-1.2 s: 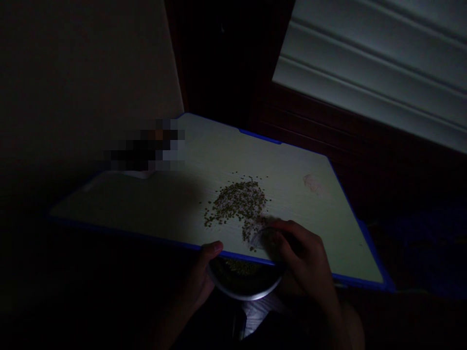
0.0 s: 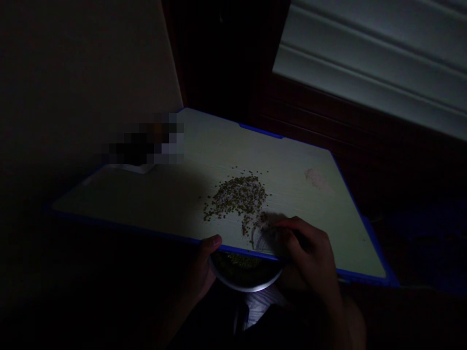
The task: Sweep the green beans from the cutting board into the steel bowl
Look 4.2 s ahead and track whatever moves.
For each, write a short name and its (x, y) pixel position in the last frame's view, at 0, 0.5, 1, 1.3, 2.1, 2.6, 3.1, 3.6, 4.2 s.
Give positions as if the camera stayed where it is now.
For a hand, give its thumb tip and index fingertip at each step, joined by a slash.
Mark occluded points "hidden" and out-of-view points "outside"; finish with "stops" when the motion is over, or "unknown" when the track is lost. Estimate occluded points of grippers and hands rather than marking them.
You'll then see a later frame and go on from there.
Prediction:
left hand: (220, 235)/(223, 221) (221, 233)/(226, 223) (220, 235)/(218, 218) (221, 234)/(225, 221) (221, 233)/(225, 221) (221, 234)/(226, 224) (223, 233)/(222, 224) (222, 235)/(219, 220) (223, 234)/(225, 234)
right hand: (283, 231)/(272, 229) (282, 231)/(271, 228) (281, 230)/(270, 226) (281, 231)/(270, 228) (279, 233)/(266, 230) (295, 237)/(292, 225) (321, 251)/(315, 242) (319, 232)/(314, 225) (279, 226)/(274, 219)

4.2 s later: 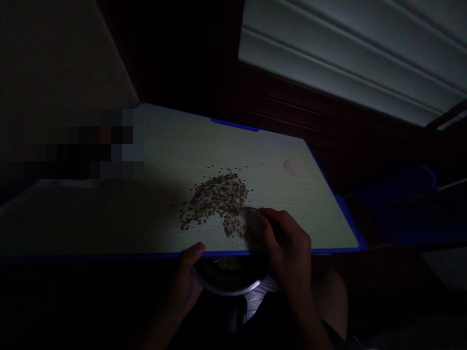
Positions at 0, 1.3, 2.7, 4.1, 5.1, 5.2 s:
right hand: (264, 222)/(258, 216) (296, 227)/(290, 221) (305, 175)/(308, 170) (253, 158)/(254, 153) (240, 189)/(234, 187) (242, 195)/(236, 191)

